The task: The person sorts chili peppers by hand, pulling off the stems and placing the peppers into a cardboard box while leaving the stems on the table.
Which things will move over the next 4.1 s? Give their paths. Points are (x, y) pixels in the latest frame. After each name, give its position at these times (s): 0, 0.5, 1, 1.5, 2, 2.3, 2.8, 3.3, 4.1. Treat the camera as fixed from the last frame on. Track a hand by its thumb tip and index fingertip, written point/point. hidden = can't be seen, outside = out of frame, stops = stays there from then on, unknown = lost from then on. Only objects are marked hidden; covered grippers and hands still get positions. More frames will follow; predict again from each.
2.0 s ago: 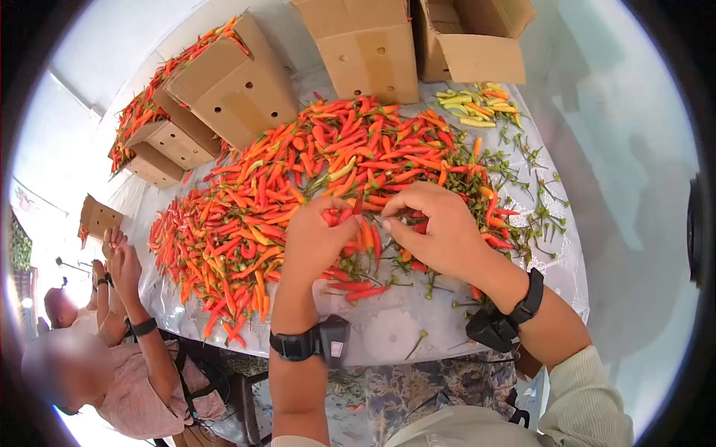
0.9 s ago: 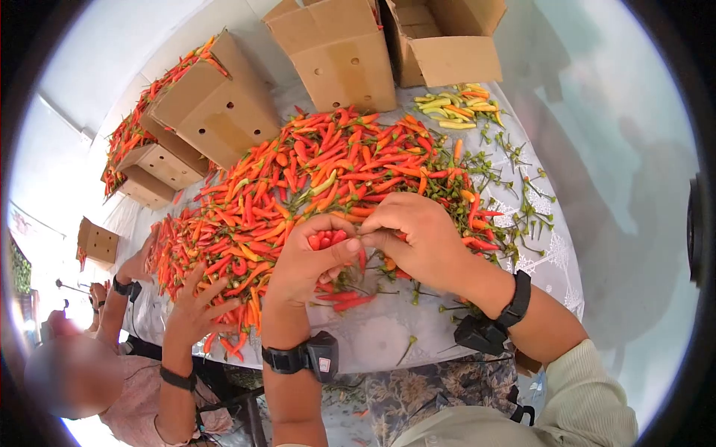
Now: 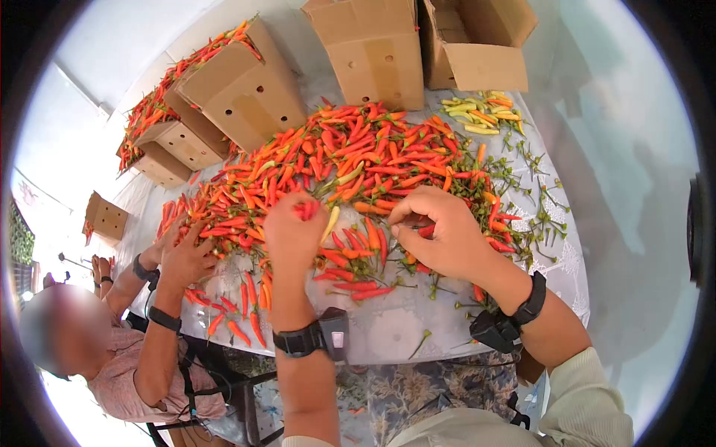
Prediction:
bunch of red chili peppers: (304, 210) (329, 216) (365, 232) (362, 232) (356, 228) (358, 233) (304, 199) (341, 188) (354, 210)
pale yellow chili pepper: (331, 221) (357, 206) (402, 244) (393, 240) (387, 236) (392, 241) (552, 130) hidden hidden
curved yellow chili pepper: (351, 173) (351, 173) (351, 173) (351, 173) (351, 173) (351, 173) (351, 173) (357, 173) (381, 195)
left hand: (321, 211)/(312, 202) (355, 216)/(349, 211) (395, 243)/(393, 231) (393, 242)/(390, 231) (385, 232)/(382, 220) (390, 244)/(386, 231) (324, 185)/(313, 189) (352, 188)/(339, 177) (389, 200)/(383, 183)
right hand: (402, 230)/(399, 221) (400, 221)/(398, 214) (397, 213)/(397, 220) (399, 215)/(400, 218) (417, 202)/(426, 198) (394, 240)/(396, 229) (552, 152)/(580, 142) (481, 143)/(483, 143) (410, 210)/(416, 196)

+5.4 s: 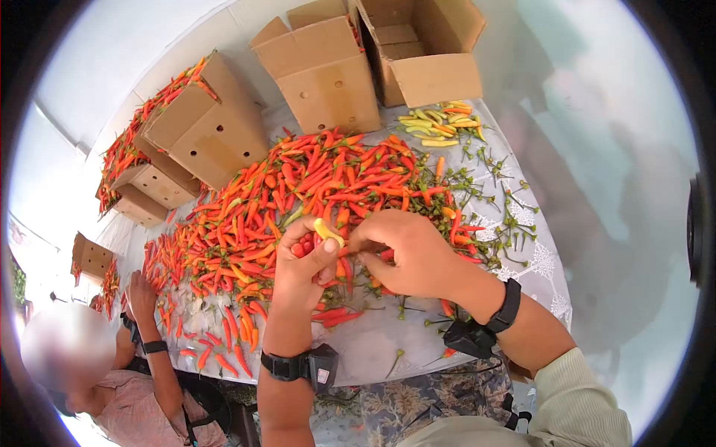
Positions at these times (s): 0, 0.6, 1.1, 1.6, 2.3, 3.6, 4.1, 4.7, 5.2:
bunch of red chili peppers: (303, 245) (271, 237) (277, 232) (281, 228) (309, 241) (327, 252) (317, 248) (305, 238) (305, 239)
curved yellow chili pepper: (327, 232) (402, 153) (436, 148) stops
pale green chili pepper: (294, 216) hidden hidden (296, 215) (341, 220) (364, 243) (349, 236) (463, 151) hidden
left hand: (335, 240)/(327, 230) (292, 214)/(289, 212) (299, 219)/(290, 206) (295, 224)/(281, 212) (339, 234)/(330, 222) (358, 253)/(357, 239) (343, 244)/(344, 231) (333, 233)/(324, 222) (333, 234)/(326, 225)
right hand: (366, 256)/(360, 247) (405, 188)/(409, 170) (450, 159)/(456, 148) (442, 174)/(440, 164) (457, 141)/(459, 126) (376, 216)/(386, 216) (357, 248)/(369, 242) (471, 129)/(478, 132) (428, 163)/(437, 163)

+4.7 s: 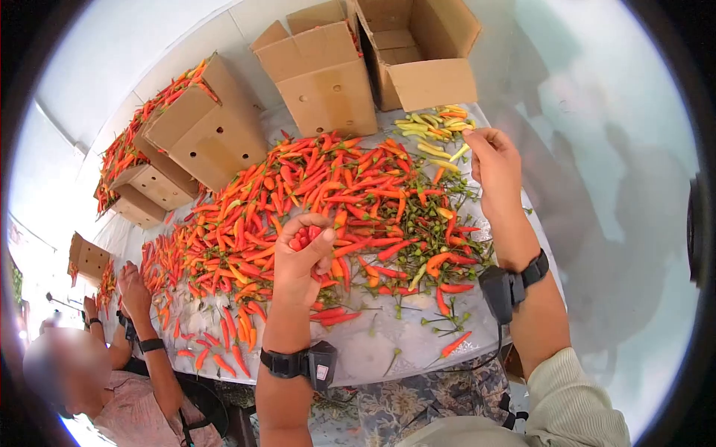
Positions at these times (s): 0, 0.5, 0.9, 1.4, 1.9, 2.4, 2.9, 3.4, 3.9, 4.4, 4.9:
bunch of red chili peppers: (304, 238) (305, 239) (308, 238) (308, 245) (313, 242) (312, 242) (314, 242) (317, 243) (312, 241) (306, 243) (325, 249)
yellow chili pepper: (445, 212) (445, 212) (443, 208) (378, 218) (424, 146) (448, 162) hidden hidden hidden hidden hidden
long orange-red chili pepper: hidden hidden hidden hidden hidden hidden hidden (406, 167) (365, 168) (353, 243) (354, 241)
left hand: (332, 233)/(323, 222) (332, 233)/(324, 225) (332, 230)/(328, 224) (321, 225)/(331, 223) (333, 233)/(339, 230) (333, 232)/(334, 228) (336, 233)/(337, 230) (338, 234)/(339, 229) (332, 233)/(335, 228) (331, 230)/(334, 228) (352, 244)/(351, 235)
right hand: (466, 132)/(473, 135) (424, 165)/(433, 165) (443, 213)/(450, 197) (397, 206)/(389, 193) (451, 134)/(446, 145) (463, 142)/(463, 152) (434, 152)/(436, 141) (416, 172)/(416, 166) (405, 174)/(402, 172) (381, 225)/(396, 219) (365, 230)/(365, 225)

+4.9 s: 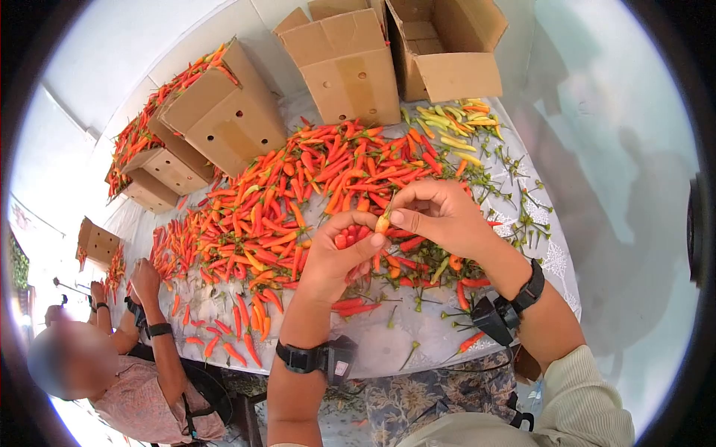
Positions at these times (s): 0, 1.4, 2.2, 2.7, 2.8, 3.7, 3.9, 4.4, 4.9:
bunch of red chili peppers: (350, 237) (331, 111) (485, 31) hidden hidden hidden hidden hidden hidden
long orange-red chili pepper: (380, 229) (323, 159) hidden hidden hidden hidden hidden hidden hidden
tapered orange chili pepper: hidden (414, 197) (450, 190) (400, 240) (400, 245) (406, 259) (390, 241) (369, 215) (407, 238)
left hand: (379, 232)/(377, 223) (383, 76)/(368, 56) (470, 197)/(453, 155) (398, 230)/(404, 226) (400, 230)/(406, 228) (399, 247)/(405, 247) (385, 240)/(388, 235) (377, 245)/(366, 184) (410, 258)/(399, 199)
right hand: (392, 218)/(392, 214) (427, 180)/(427, 181) (458, 182)/(458, 185) (411, 225)/(418, 225) (412, 227)/(419, 228) (423, 221)/(418, 239) (428, 221)/(422, 238) (443, 216)/(445, 206) (420, 237)/(416, 223)

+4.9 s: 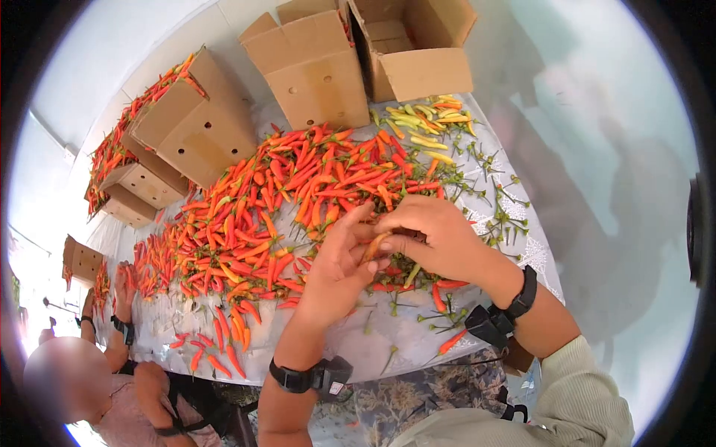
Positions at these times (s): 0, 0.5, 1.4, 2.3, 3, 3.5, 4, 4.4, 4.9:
tapered orange chili pepper: (375, 245) (496, 139) (456, 119) (456, 119) (456, 119) (456, 119) hidden hidden hidden
curved orange chili pepper: hidden hidden (395, 236) (371, 245) (375, 275) (341, 241) (312, 245) (292, 245) (308, 247)
heap of green stems and chilies: (417, 243) (417, 243) (417, 243) (417, 243) (417, 243) (417, 243) (411, 235) (369, 224) (379, 204)
left hand: (380, 265)/(365, 205) (339, 239)/(325, 208) (369, 251)/(361, 228) (378, 249)/(369, 234) (371, 262)/(375, 252) (329, 231)/(344, 223) (287, 223)/(323, 213) (262, 221)/(298, 212) (287, 222)/(311, 223)
right hand: (389, 243)/(383, 229) (509, 160)/(523, 144) (402, 236)/(396, 226) (389, 246)/(389, 236) (389, 263)/(392, 259) (423, 220)/(422, 177) (434, 303)/(418, 244) (366, 253)/(350, 200) (362, 286)/(355, 275)

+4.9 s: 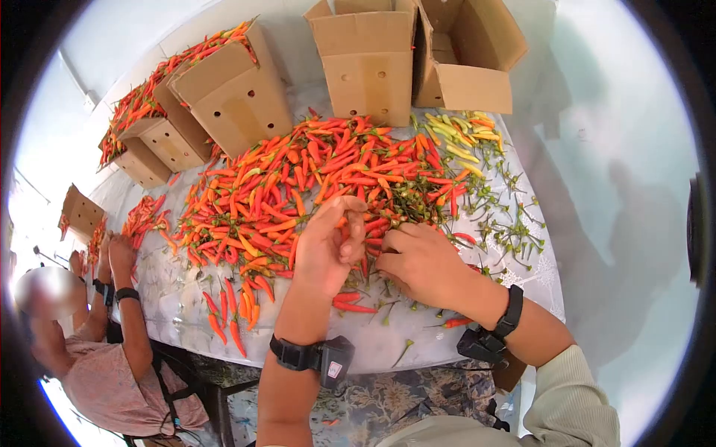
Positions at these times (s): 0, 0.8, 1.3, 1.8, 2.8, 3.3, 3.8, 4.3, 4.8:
curved orange chili pepper: (351, 227) (376, 235) (385, 243) (364, 239) (370, 234) (368, 239) (365, 239) stops
slender orange chili pepper: hidden (397, 255) (405, 263) (375, 229) (380, 230) (380, 236) (379, 239) (386, 262) (371, 245)
red-orange chili pepper: hidden hidden hidden hidden (413, 227) (412, 246) (410, 253) (415, 288) (406, 239)
left hand: (334, 199)/(357, 204) (395, 227)/(400, 229) (406, 239)/(410, 233) (361, 208)/(380, 211) (400, 230)/(398, 226) (402, 235)/(399, 235) (398, 244)/(398, 239) (407, 282)/(404, 279) (398, 237)/(391, 236)
right hand: (390, 276)/(386, 263) (418, 239)/(420, 230) (421, 229)/(423, 235) (483, 293)/(482, 267) (418, 239)/(408, 218) (413, 253)/(417, 240) (417, 261)/(420, 249) (425, 291)/(419, 287) (412, 244)/(418, 248)

